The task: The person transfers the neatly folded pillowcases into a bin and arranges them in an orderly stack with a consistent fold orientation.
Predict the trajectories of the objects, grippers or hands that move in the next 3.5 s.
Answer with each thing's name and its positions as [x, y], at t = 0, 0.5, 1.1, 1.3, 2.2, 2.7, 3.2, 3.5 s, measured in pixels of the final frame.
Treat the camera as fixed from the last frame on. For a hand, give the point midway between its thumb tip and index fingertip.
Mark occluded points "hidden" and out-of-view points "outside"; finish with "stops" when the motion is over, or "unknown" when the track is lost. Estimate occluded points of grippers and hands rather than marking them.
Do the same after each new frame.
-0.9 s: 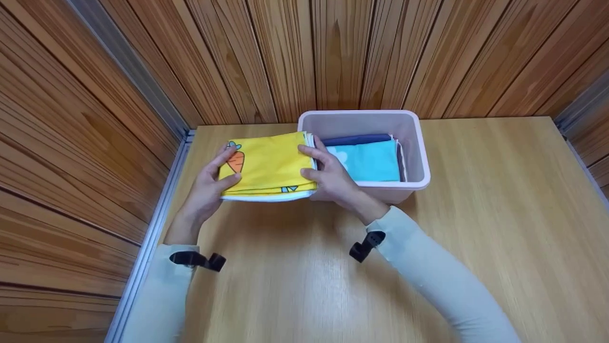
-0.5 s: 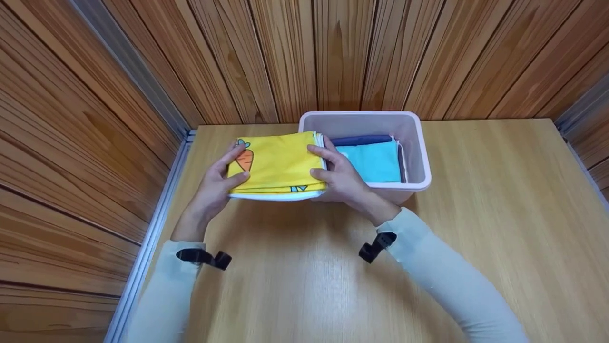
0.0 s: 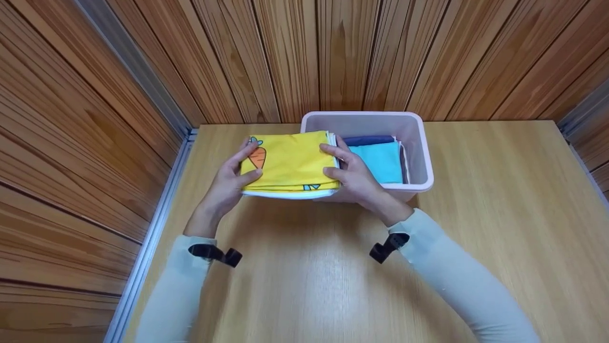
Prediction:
folded yellow carrot-print pillowcase stack: [290, 165] [302, 165] [316, 165] [321, 165] [344, 164] [353, 160] [357, 156] [361, 152]
left hand: [265, 156] [276, 155] [289, 155] [293, 154] [314, 152] [322, 149] [326, 146] [328, 142]
right hand: [327, 157] [338, 158] [354, 158] [359, 159] [382, 160] [392, 157] [398, 153] [401, 147]

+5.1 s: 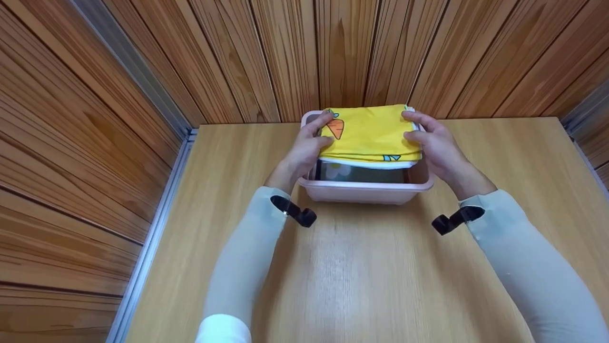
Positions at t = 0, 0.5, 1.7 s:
folded yellow carrot-print pillowcase stack: [370, 135] [369, 135] [359, 157]

